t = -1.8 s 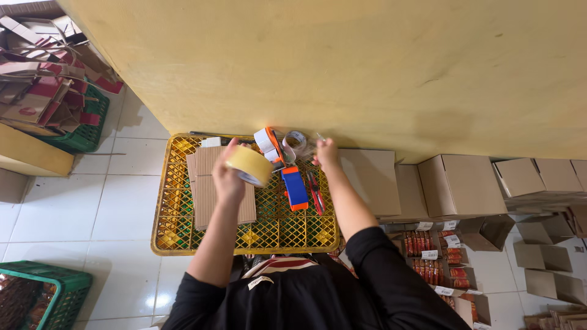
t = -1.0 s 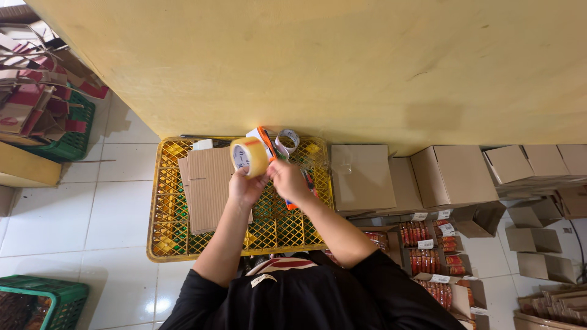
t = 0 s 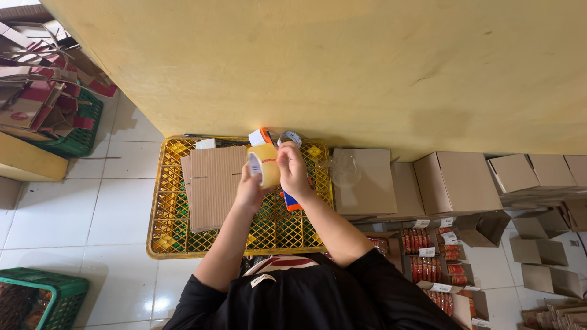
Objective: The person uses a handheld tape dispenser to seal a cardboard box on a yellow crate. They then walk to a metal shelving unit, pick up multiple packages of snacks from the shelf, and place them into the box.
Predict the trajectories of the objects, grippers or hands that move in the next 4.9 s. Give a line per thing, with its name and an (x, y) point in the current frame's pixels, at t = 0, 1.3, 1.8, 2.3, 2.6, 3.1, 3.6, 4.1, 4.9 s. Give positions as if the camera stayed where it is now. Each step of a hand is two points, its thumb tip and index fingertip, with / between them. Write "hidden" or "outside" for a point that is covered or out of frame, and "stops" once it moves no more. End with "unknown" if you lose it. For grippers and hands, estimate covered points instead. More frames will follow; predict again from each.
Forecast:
roll of clear yellowish packing tape: (264, 166) (279, 186) (256, 197) (291, 212) (302, 205) (293, 198) (249, 211) (143, 300) outside
blue and orange tape dispenser: (290, 197) (290, 197) (299, 191) (323, 199) (326, 204) (312, 208) (236, 303) outside outside
left hand: (262, 178)/(256, 160) (278, 174)/(276, 160) (243, 179)/(243, 183) (279, 184)/(283, 179) (289, 171)/(289, 175) (295, 204)/(285, 180) (243, 225)/(239, 221) (127, 315)/(121, 303) outside
right hand: (279, 155)/(281, 158) (270, 162)/(273, 163) (292, 196)/(297, 184) (318, 199)/(308, 165) (315, 215)/(322, 164) (300, 207)/(299, 174) (266, 236)/(268, 214) (168, 310)/(169, 291) outside

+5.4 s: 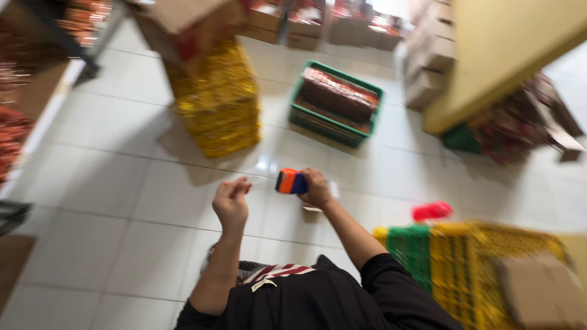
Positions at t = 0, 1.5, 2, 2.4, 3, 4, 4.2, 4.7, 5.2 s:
roll of clear yellowish packing tape: hidden (177, 38) (176, 8) (180, 13) hidden hidden hidden hidden hidden
blue and orange tape dispenser: (292, 182) (186, 29) (186, 0) (189, 7) outside outside outside outside outside
large brown cardboard box: (188, 23) (188, 23) (188, 23) (203, 20) (204, 15) stops
left hand: (242, 183)/(245, 183) (167, 78)/(155, 77) outside outside outside outside outside outside outside
right hand: (298, 189)/(299, 173) (176, 30)/(196, 30) outside/(193, 5) (192, 6)/(192, 9) outside outside outside outside outside

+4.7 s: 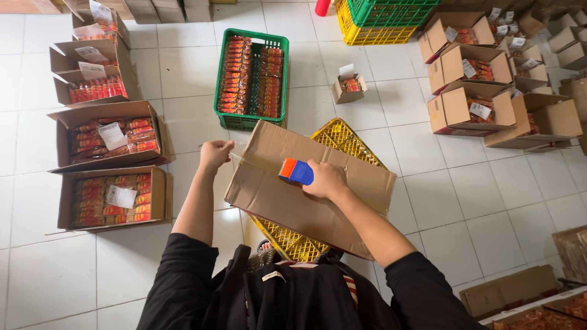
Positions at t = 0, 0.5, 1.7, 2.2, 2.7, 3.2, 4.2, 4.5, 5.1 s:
blue and orange tape dispenser: (297, 171) (291, 169) (288, 166) (285, 167) (369, 197) (394, 222) (383, 226) (371, 237) (402, 268)
large brown cardboard box: (310, 190) (310, 190) (310, 190) (310, 185) (311, 182) (323, 186) (322, 203) (320, 200) (327, 198)
left hand: (234, 143)/(231, 150) (230, 141)/(231, 147) (194, 176)/(186, 175) (265, 137)/(249, 135) (268, 137)/(250, 141) (332, 160)/(322, 136) (380, 210)/(381, 188) (381, 234)/(383, 222) (403, 243)/(401, 245)
right hand: (306, 186)/(311, 170) (302, 181)/(306, 167) (299, 176)/(302, 162) (297, 178)/(299, 164) (385, 212)/(389, 189) (414, 235)/(416, 216) (404, 241)/(405, 223) (383, 244)/(386, 238) (406, 277)/(433, 280)

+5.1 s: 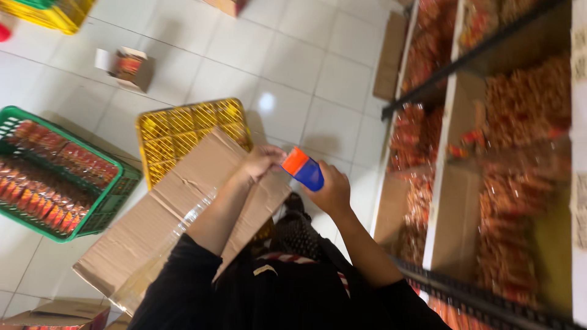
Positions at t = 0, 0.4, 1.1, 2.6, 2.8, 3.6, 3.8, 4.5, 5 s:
blue and orange tape dispenser: (303, 169) (323, 202) (302, 195) (215, 188) (215, 188) (203, 203) (208, 200) (237, 165) (259, 113)
large brown cardboard box: (183, 225) (183, 225) (183, 225) (183, 225) (183, 225) (174, 225) (193, 224) (203, 225) (218, 210)
left hand: (282, 154)/(285, 155) (214, 117)/(212, 119) (242, 128)/(228, 114) (221, 135)/(211, 113) (223, 130)/(219, 124) (127, 145)/(123, 136) (80, 247)/(64, 249) (137, 229)/(105, 246) (200, 161)/(171, 149)
right hand: (302, 182)/(315, 162) (318, 222)/(334, 203) (298, 213)/(313, 197) (274, 185)/(288, 177) (276, 174)/(282, 176) (215, 202)/(217, 181) (221, 209)/(218, 200) (240, 162)/(240, 168) (272, 139)/(269, 112)

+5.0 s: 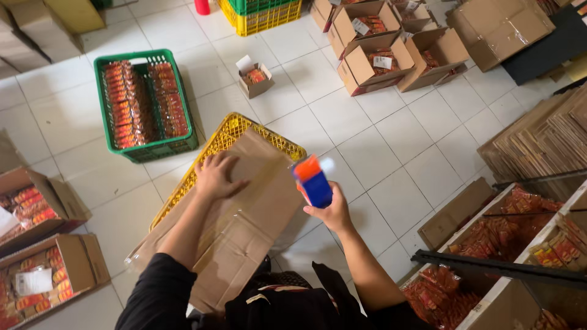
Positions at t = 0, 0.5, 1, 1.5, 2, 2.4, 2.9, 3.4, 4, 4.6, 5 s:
roll of clear yellowish packing tape: hidden hidden (330, 189) (325, 194) (316, 175) (310, 163) (304, 151) (284, 146) stops
blue and orange tape dispenser: (313, 182) (326, 173) (329, 175) (318, 174) (320, 172) (317, 186) (294, 150) (280, 148) stops
large brown cardboard box: (225, 225) (219, 193) (219, 193) (219, 193) (219, 193) (219, 193) (219, 193) (227, 186) (220, 199) (184, 216) (115, 184)
left hand: (245, 179)/(234, 156) (305, 155)/(307, 158) (235, 92)/(241, 106) (241, 121)/(238, 123) (310, 149)/(304, 128) (311, 173)/(318, 142) (262, 140)/(241, 105) (252, 129)/(254, 119) (253, 125)/(249, 124) (220, 126)/(214, 135) (32, 238)/(43, 219)
right hand: (307, 208)/(320, 186) (329, 189)/(341, 169) (332, 187)/(340, 174) (318, 183)/(325, 176) (323, 181)/(331, 179) (326, 200)/(333, 190) (300, 153)/(301, 152) (308, 173)/(305, 173) (250, 145)/(261, 132) (296, 174)/(286, 171) (299, 177)/(271, 159)

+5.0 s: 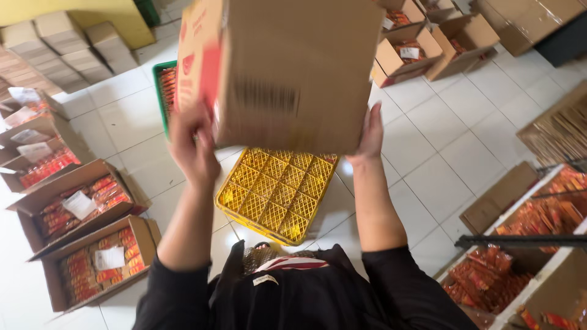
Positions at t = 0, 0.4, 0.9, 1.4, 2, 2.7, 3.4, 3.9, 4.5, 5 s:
large brown cardboard box: (280, 73) (271, 171) (265, 165) (268, 173) (303, 171) (483, 229) hidden hidden hidden hidden
left hand: (206, 131)/(206, 123) (256, 228)/(251, 223) (239, 168)/(221, 175) (239, 224)/(230, 220) (334, 222)/(317, 248) outside outside outside outside outside
right hand: (377, 107)/(352, 96) (374, 180)/(361, 184) (296, 161)/(305, 142) (297, 123)/(300, 121) (295, 150)/(277, 132) outside outside outside outside outside

